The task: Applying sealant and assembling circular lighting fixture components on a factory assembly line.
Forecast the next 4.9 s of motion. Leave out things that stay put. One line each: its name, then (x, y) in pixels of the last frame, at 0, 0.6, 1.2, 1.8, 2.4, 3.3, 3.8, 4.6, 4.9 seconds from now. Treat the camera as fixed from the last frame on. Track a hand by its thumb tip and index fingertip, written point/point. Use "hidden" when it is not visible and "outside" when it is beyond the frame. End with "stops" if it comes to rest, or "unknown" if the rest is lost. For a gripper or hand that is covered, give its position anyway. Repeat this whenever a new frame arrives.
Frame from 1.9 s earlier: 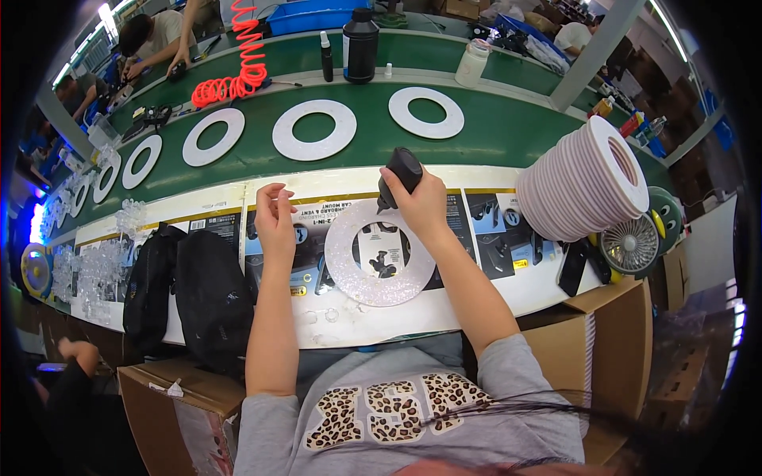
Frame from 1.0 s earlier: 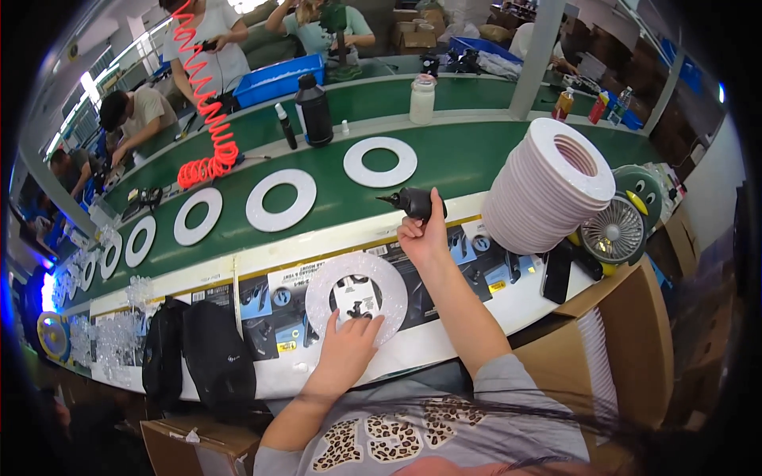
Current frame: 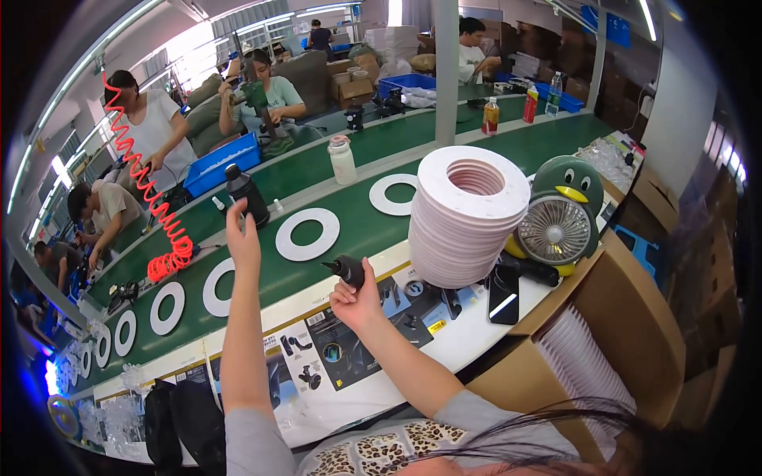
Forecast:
black sealant squeeze bottle: (349, 271) (356, 274) (363, 276) (366, 261) (361, 267) (353, 270) (348, 273) (354, 277) (339, 285)
short stack of white ring plates: (474, 183) (476, 183) (441, 128) (284, 350) (308, 362) (300, 367) stops
left hand: (251, 214)/(244, 200) (473, 239)/(477, 202) (437, 204)/(430, 171) (307, 391)/(295, 371) (321, 409)/(315, 386) (132, 357)/(119, 360) (164, 291)/(163, 282) (301, 269)/(291, 249) (295, 268)/(289, 252)
right hand: (366, 257)/(353, 278) (360, 261)/(326, 253) (367, 257)/(346, 266) (380, 247)/(372, 270) (373, 253)/(364, 273) (365, 255)/(354, 272) (359, 257)/(346, 271) (367, 259)/(356, 277) (350, 263)/(343, 282)

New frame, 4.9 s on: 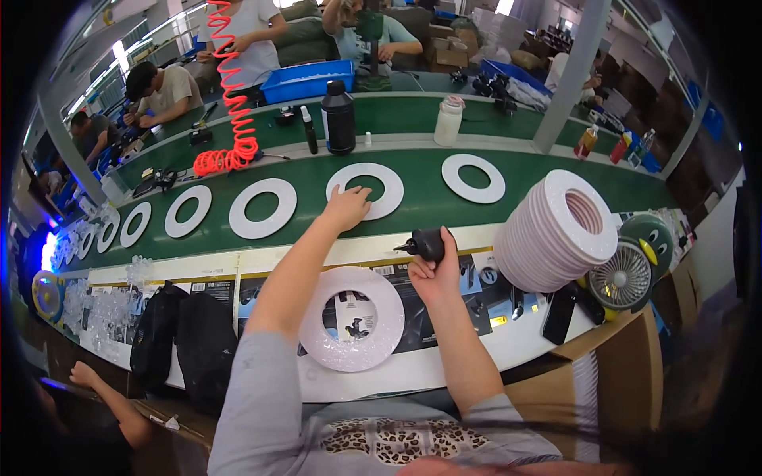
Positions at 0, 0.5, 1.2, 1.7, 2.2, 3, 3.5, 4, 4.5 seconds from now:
black sealant squeeze bottle: (426, 245) (429, 247) (424, 241) (447, 230) (492, 270) (489, 297) stops
left hand: (369, 209)/(367, 191) (153, 218)/(138, 219) (183, 285)/(181, 292) (167, 411)/(159, 406) (174, 388)/(173, 391) (385, 269)/(384, 266) (386, 273)/(386, 273) (385, 277)/(389, 277) (387, 281)/(390, 279)
right hand: (445, 228)/(432, 244) (445, 229)/(431, 245) (444, 227)/(424, 246) (455, 241)/(445, 212) (471, 279)/(511, 250) (465, 307)/(507, 279) (467, 311)/(510, 280) (468, 310)/(513, 279) (468, 312)/(501, 282)

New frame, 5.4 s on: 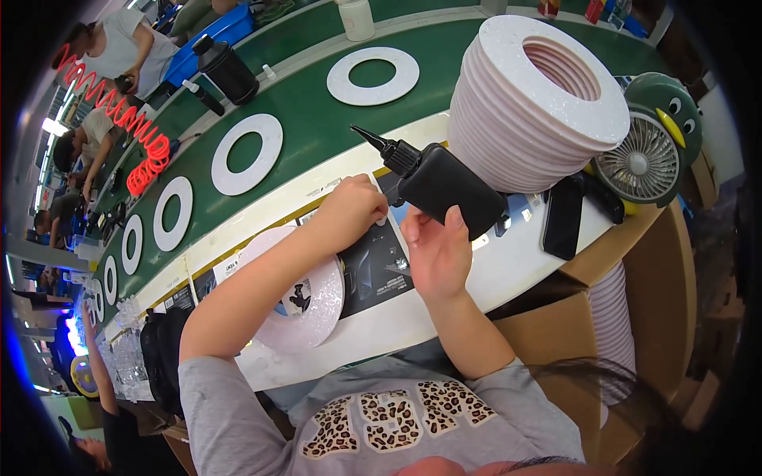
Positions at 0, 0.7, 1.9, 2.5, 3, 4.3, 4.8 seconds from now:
black sealant squeeze bottle: (443, 187) (403, 159) (385, 241) (381, 251) (377, 256) (365, 269) (358, 282)
left hand: (380, 215)/(383, 211) (207, 324)/(207, 317) (267, 405)/(265, 403) (266, 391)/(262, 386) (190, 227)/(206, 225) (213, 245)/(223, 237) (214, 243)/(224, 237)
right hand: (462, 203)/(422, 201) (430, 154)/(398, 161) (385, 227)/(386, 221) (369, 247)/(380, 235) (365, 252)/(376, 242) (351, 268)/(358, 257) (342, 278)/(353, 268)

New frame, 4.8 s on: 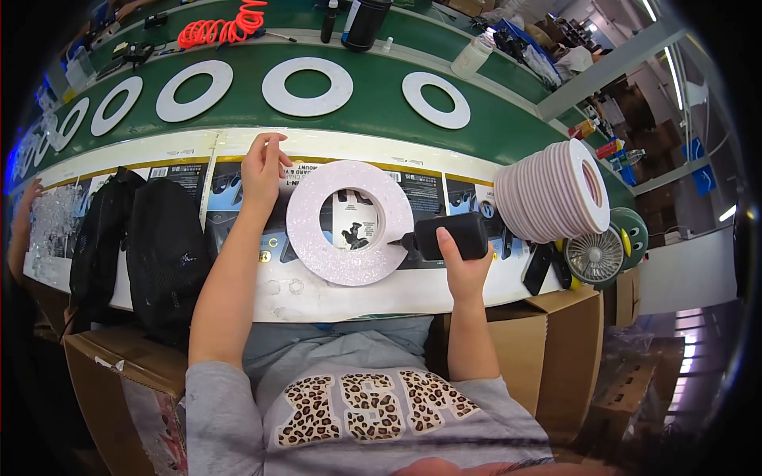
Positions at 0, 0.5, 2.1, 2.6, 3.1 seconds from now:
black sealant squeeze bottle: (446, 238) (440, 241) (461, 246) (462, 251) (454, 255)
right hand: (439, 229)/(442, 227) (433, 234)/(434, 233) (456, 239)/(456, 237) (456, 245)/(459, 241) (447, 247)/(448, 247)

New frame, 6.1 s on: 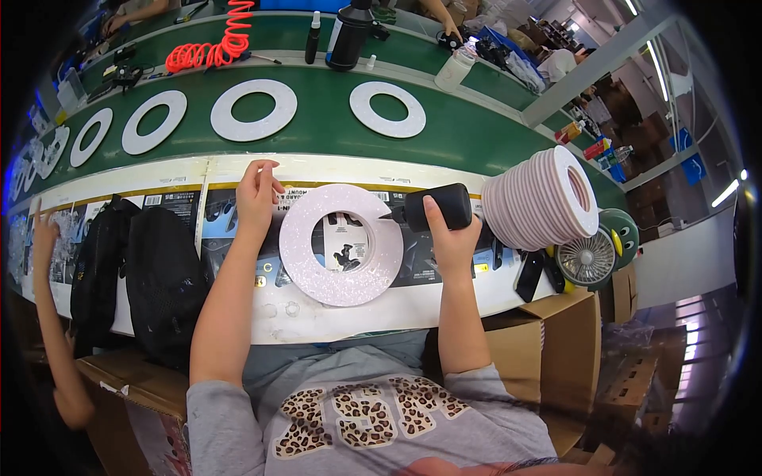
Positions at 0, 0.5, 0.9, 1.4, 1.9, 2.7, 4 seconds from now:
black sealant squeeze bottle: (433, 208) (444, 207) (441, 206) (448, 209) (449, 218) (455, 223) (394, 219)
right hand: (427, 202)/(428, 206) (436, 199)/(440, 205) (435, 198)/(437, 204) (443, 200)/(444, 204) (442, 211)/(444, 212) (446, 218)/(452, 215) (407, 199)/(403, 169)

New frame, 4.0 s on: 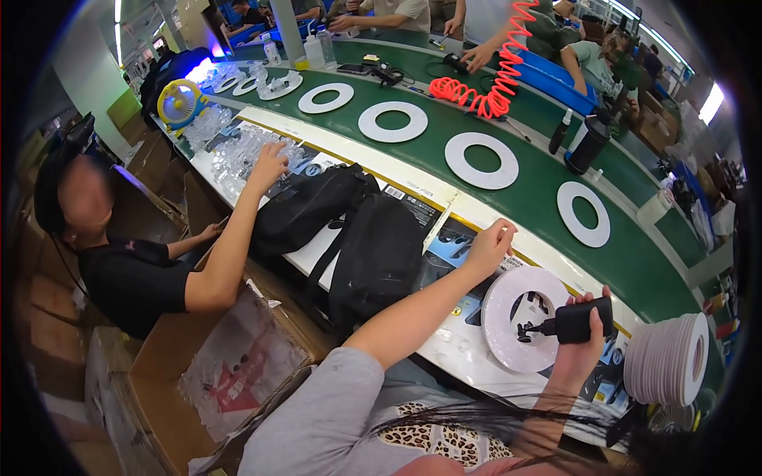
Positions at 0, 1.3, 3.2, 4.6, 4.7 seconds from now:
black sealant squeeze bottle: (579, 321) (563, 327) (561, 331) (539, 340) (540, 340)
right hand: (597, 311)/(601, 287) (558, 322)/(576, 302) (602, 323)/(580, 311) (579, 327)/(551, 335) (580, 325)/(551, 336)

